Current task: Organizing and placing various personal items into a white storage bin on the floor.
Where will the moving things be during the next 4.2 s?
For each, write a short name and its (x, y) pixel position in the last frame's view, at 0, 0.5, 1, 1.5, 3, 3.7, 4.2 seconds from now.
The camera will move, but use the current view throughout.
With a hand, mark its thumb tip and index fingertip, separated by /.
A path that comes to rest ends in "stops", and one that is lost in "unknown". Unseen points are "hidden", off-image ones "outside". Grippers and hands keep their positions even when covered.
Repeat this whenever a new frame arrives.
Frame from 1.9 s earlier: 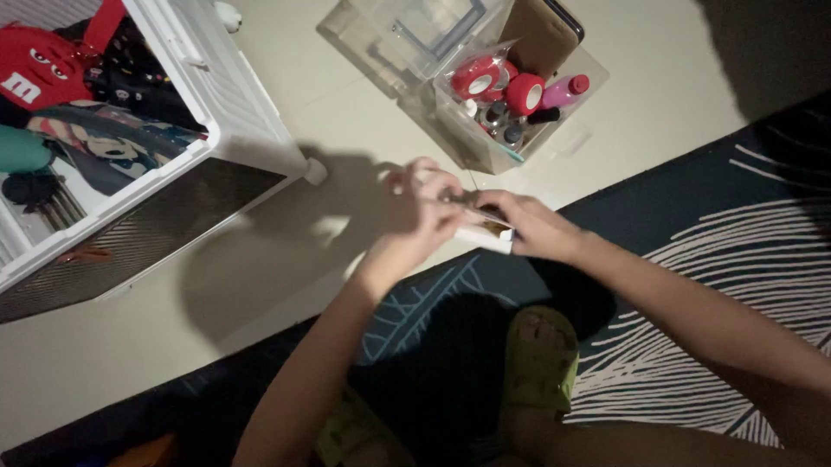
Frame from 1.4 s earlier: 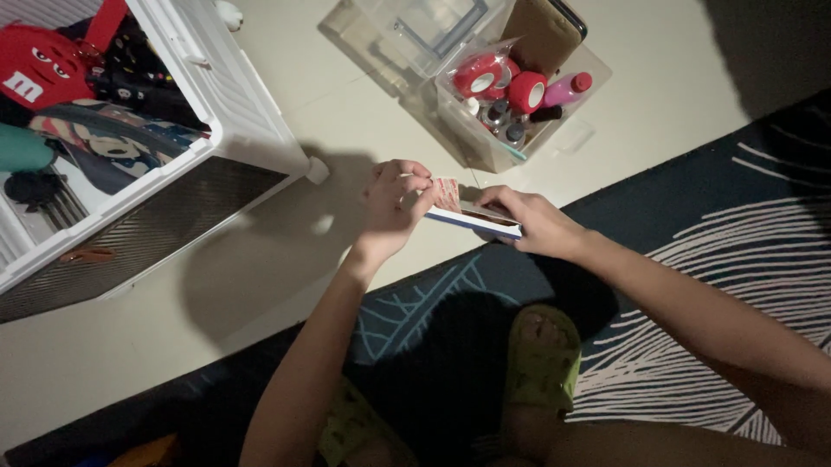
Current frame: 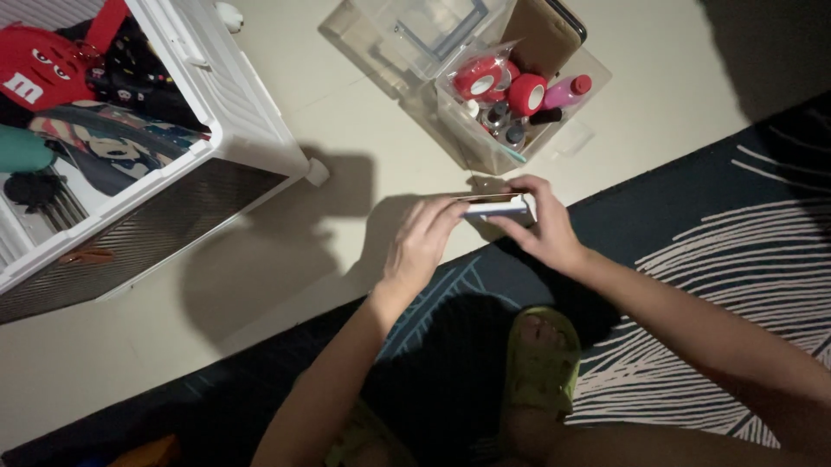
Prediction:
clear plastic case with hinged lid: (501, 99) (501, 99) (501, 99) (501, 99) (501, 99) (541, 143) (548, 144)
red tape roll in clear wrapper: (476, 80) (476, 80) (476, 80) (476, 80) hidden (513, 127) (610, 227)
unwrapped red tape roll: (527, 93) (527, 93) (527, 93) (527, 93) (527, 93) (527, 93) (551, 147)
left hand: (457, 221)/(461, 206) (459, 214)/(461, 199) (456, 204)/(458, 196) (454, 198)/(450, 196) outside (509, 126)/(500, 115) (558, 172)/(549, 167)
right hand: (495, 219)/(513, 182) (505, 218)/(498, 196) (513, 217)/(496, 189) (532, 231)/(503, 200) outside (558, 177)/(633, 132) (607, 224)/(607, 202)

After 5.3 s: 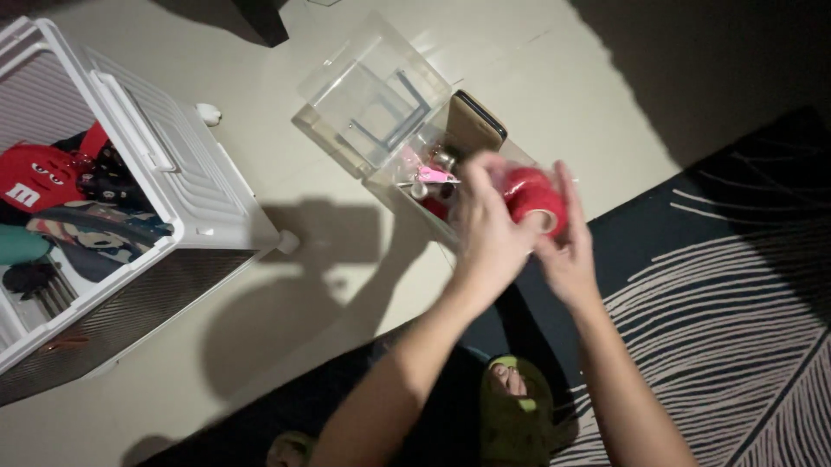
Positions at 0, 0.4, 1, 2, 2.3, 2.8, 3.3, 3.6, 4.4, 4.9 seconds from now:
clear plastic case with hinged lid: (448, 171) (455, 178) (441, 201) (432, 201) (432, 201) (442, 219) (440, 219) (440, 220) (439, 215) (433, 220)
tan rectangular case: (474, 127) (474, 127) (474, 127) (560, 278) (539, 275) stops
red tape roll in clear wrapper: (522, 189) (593, 214) (579, 192) stops
unwrapped red tape roll: (540, 211) (600, 203) (596, 183) stops
nail polish bottle with black cap: hidden hidden hidden hidden (446, 199) (408, 196) (371, 194) stops
nail polish bottle with black cap: (447, 240) (447, 240) (447, 240) (447, 240) (447, 240) (447, 240) (447, 240) (448, 226) (450, 200) (387, 213)
left hand: (529, 208)/(498, 159) (513, 241)/(502, 196) (419, 236)/(432, 220) (409, 214)/(410, 197) (429, 190)/(439, 166) (451, 203)/(451, 202) (435, 194)/(450, 186) (466, 236)/(465, 241) (447, 194)/(449, 185) (474, 232)/(469, 230)
right hand: (525, 232)/(560, 167) (608, 201)/(626, 183) (559, 209)/(572, 200) (568, 237)/(568, 223) (530, 206)/(533, 185) (519, 228)/(507, 198) (516, 224)/(506, 199) (515, 221)/(506, 201) (512, 222)/(503, 201) (506, 227)/(497, 203)

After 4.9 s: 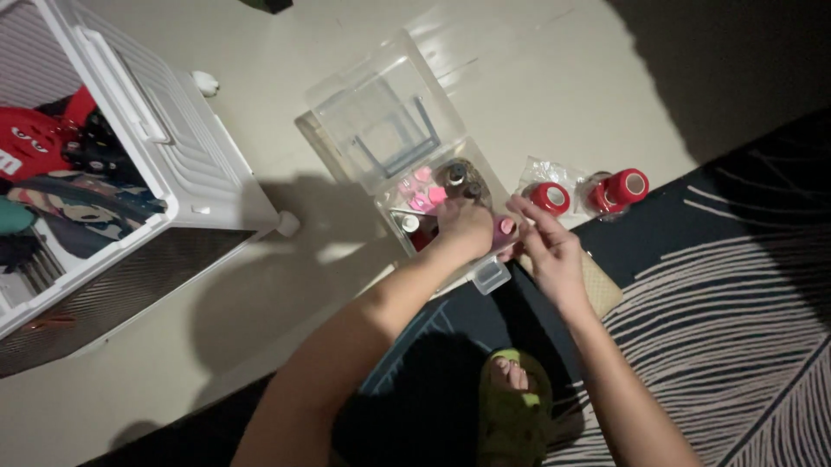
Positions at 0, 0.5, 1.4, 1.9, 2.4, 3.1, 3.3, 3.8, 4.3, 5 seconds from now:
clear plastic case with hinged lid: (445, 211) (391, 208) (396, 205) (391, 204) (386, 204) stops
small pink bottle: (503, 230) (503, 230) (503, 230) (503, 230) (503, 230) (503, 230) (503, 230) (390, 243) (386, 217) (382, 187)
left hand: (485, 227)/(479, 224) (423, 222)/(423, 212) (373, 199)/(375, 201) (352, 187)/(361, 153) (376, 189)/(372, 184) (398, 196)/(416, 185) (388, 193)/(392, 192) (391, 194)/(387, 195) (377, 188)/(375, 193) (370, 182)/(372, 180)
right hand: (523, 226)/(516, 200) (461, 227)/(450, 196) (464, 224)/(460, 194) (458, 224)/(454, 192) (453, 226)/(450, 197) (438, 215)/(421, 188) (425, 218)/(403, 195) (422, 238)/(414, 228) (399, 185)/(402, 177) (395, 193)/(377, 160)

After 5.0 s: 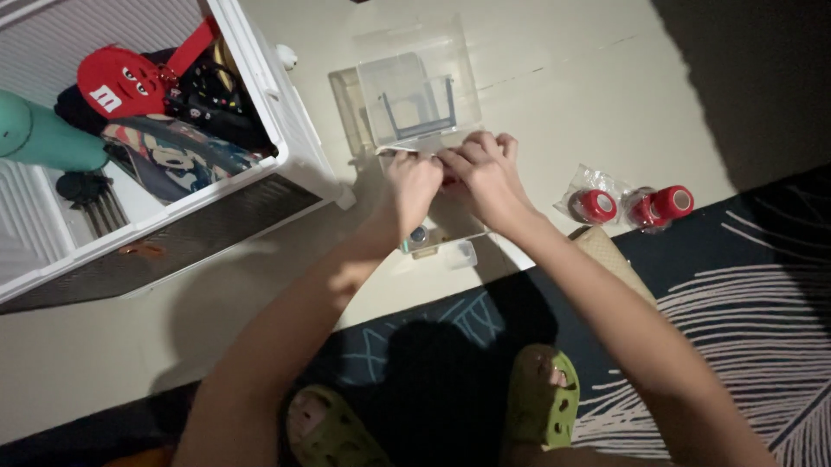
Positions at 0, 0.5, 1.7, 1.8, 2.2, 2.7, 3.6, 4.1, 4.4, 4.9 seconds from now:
tan rectangular case: (613, 263) (613, 263) (613, 263) (613, 263) (613, 263) (650, 290) (476, 207) (424, 227) (425, 218) (411, 222)
thin red tape roll: hidden hidden hidden hidden (504, 203) (663, 276) stops
left hand: (425, 177)/(426, 176) (435, 229)/(428, 220) (427, 215)/(426, 219) (427, 214)/(427, 220) (487, 204)/(477, 195) (584, 284)/(591, 237) (429, 206)/(427, 173) (423, 201)/(432, 175) (429, 186)/(427, 164) (422, 187)/(414, 170)
right hand: (452, 188)/(442, 155) (450, 191)/(440, 181) (459, 240)/(446, 229) (458, 240)/(446, 227) (493, 221)/(501, 192) (671, 275)/(686, 269) (482, 207)/(492, 175) (475, 227)/(459, 193) (462, 228)/(461, 178) (452, 228)/(448, 174)

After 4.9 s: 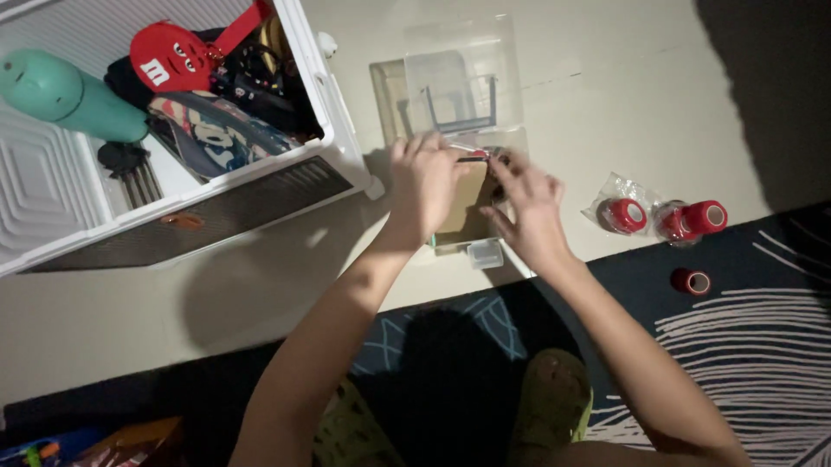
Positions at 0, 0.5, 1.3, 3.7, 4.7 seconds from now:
clear plastic case with hinged lid: (470, 189) (479, 179) (486, 194) hidden (638, 124)
teal water bottle: (70, 96) (70, 96) (70, 96) (164, 158) (603, 235)
left hand: (466, 171)/(460, 154) (378, 97)/(408, 100) (490, 280)/(496, 233) (237, 140)/(233, 107) (567, 270)/(634, 198)
right hand: (492, 215)/(496, 160) (583, 79)/(528, 84) (522, 226)/(512, 196) unknown

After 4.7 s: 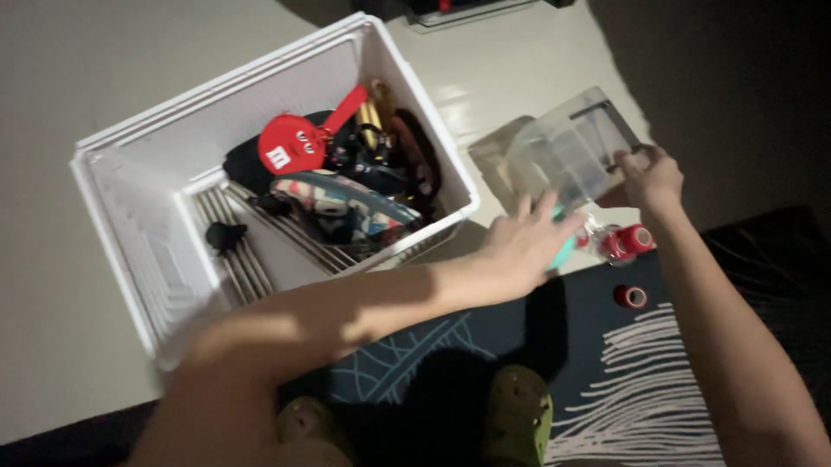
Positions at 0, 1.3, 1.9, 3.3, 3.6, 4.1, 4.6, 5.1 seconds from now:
clear plastic case with hinged lid: (574, 149) (589, 140) stops
teal water bottle: (561, 241) (516, 231) stops
black caster wheel: (225, 237) (189, 230) (334, 251) (443, 270) stops
black caster wheel: (270, 205) hidden (446, 248) (479, 265) stops
blue cartoon print zip pouch: (344, 210) (344, 210) (344, 210) (344, 193) (360, 134) (513, 79) (498, 119) (516, 158)
black pouch with colorful dots: (370, 162) (370, 162) (370, 162) (370, 162) (370, 162) (370, 162) (385, 202) (487, 44)
left hand: (533, 274)/(581, 211) (258, 226)/(248, 221) (407, 261)/(392, 225) (276, 174)/(282, 156) (256, 74)/(254, 57) (391, 121)/(399, 114) (379, 204)/(357, 177) (430, 56)/outside
right hand: (621, 156)/(639, 149) (269, 214)/(259, 197) (432, 274)/(418, 263) (388, 203)/(383, 184) (428, 117)/(420, 115) (554, 98)/(550, 101) (518, 151)/(535, 133) (531, 119)/(540, 23)

